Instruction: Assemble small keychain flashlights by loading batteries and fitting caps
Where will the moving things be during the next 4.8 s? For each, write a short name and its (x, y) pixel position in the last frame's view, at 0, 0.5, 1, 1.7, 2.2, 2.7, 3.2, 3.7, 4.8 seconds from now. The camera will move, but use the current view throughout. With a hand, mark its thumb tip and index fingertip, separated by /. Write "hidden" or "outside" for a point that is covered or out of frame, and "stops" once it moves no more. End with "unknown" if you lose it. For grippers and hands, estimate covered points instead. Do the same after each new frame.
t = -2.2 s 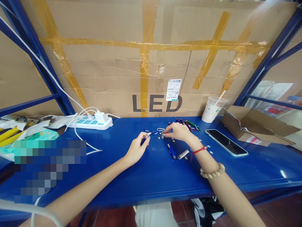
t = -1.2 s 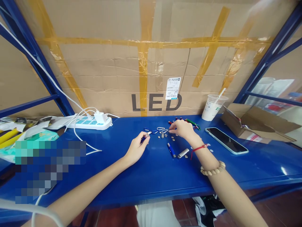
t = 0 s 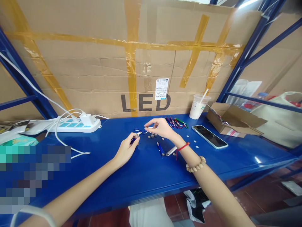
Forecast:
silver button battery: (145, 129) (142, 131) (138, 136) hidden hidden hidden hidden hidden hidden
right hand: (146, 129)/(145, 127) (143, 131)/(142, 131) (139, 136)/(139, 136) (137, 138)/(139, 138) (138, 137)/(139, 136) stops

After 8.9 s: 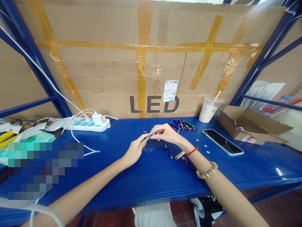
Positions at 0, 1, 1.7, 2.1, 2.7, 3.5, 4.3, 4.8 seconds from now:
left hand: (146, 139)/(150, 135) (145, 141)/(149, 140) (144, 138)/(145, 136) (143, 138)/(144, 135) (147, 139)/(148, 139) (145, 140)/(147, 139) (145, 140)/(147, 139) (147, 144)/(149, 142)
right hand: (151, 138)/(148, 136) (148, 138)/(151, 139) (166, 133)/(167, 134) (160, 134)/(162, 135) (158, 136)/(158, 137) (157, 134)/(160, 136) (156, 135)/(156, 135) (157, 138)/(157, 139)

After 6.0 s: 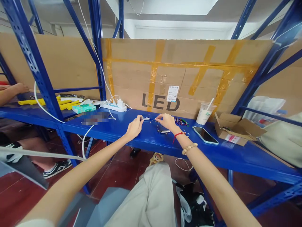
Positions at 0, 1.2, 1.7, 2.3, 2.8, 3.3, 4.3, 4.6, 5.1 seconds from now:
blue mini flashlight body: (141, 120) (142, 122) (142, 122) hidden hidden hidden hidden hidden (141, 113)
silver button battery: (155, 119) (147, 118) (145, 120) hidden hidden hidden hidden hidden hidden
left hand: (142, 121)/(143, 120) (144, 122)/(145, 122) (143, 123)/(146, 122) (142, 123)/(145, 123) (141, 122)/(144, 121) (144, 123)/(144, 121) (140, 118)/(139, 115) (139, 117)/(138, 114) (145, 112)/(144, 111)
right hand: (155, 120)/(156, 121) (149, 116)/(148, 118) (145, 119)/(145, 121) (143, 121)/(144, 122) (142, 120)/(143, 120) (143, 120)/(144, 121) (148, 116)/(147, 117) (147, 117)/(147, 119) (157, 110)/(158, 111)

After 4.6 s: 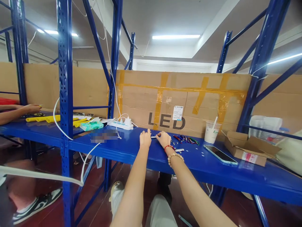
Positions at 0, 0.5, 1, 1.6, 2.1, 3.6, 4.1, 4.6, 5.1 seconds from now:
blue mini flashlight body: hidden (152, 129) (167, 136) (165, 134) (167, 135) (166, 136) (163, 134) stops
left hand: (150, 133)/(149, 131) (156, 128)/(155, 128) (170, 135)/(170, 138) (168, 133)/(168, 134) (170, 135)/(169, 138) (168, 137)/(170, 137) (167, 132)/(167, 137) (165, 129)/(166, 135) (166, 129)/(165, 136)
right hand: (157, 134)/(157, 136) (167, 127)/(168, 129) (173, 125)/(171, 126) (170, 130)/(168, 131) (171, 128)/(171, 131) (169, 133)/(170, 138) (173, 130)/(173, 134) (174, 138)/(174, 140) (170, 137)/(169, 137)

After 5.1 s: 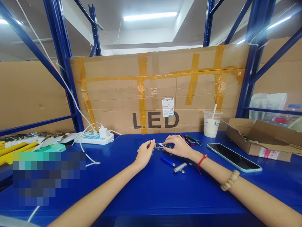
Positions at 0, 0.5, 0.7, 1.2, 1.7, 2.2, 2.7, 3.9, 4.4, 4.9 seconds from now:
blue mini flashlight body: (149, 146) hidden hidden hidden (154, 146) (156, 147) (155, 145) (158, 147) hidden hidden
silver button battery: hidden hidden hidden (163, 149) (160, 140) (160, 141) hidden hidden hidden hidden
left hand: (155, 138)/(156, 149) (155, 138)/(157, 149) (155, 139)/(158, 149) (157, 142)/(159, 146) (160, 145)/(161, 147) (160, 145)/(160, 153) (157, 144)/(161, 145) (160, 146)/(158, 146) (155, 142)/(153, 144) (156, 142)/(155, 144)
right hand: (163, 147)/(162, 146) (163, 148)/(164, 150) (164, 150)/(164, 150) (164, 149)/(164, 150) (162, 140)/(160, 141) (160, 141)/(160, 142) (157, 142)/(158, 144) (163, 145)/(162, 146) stops

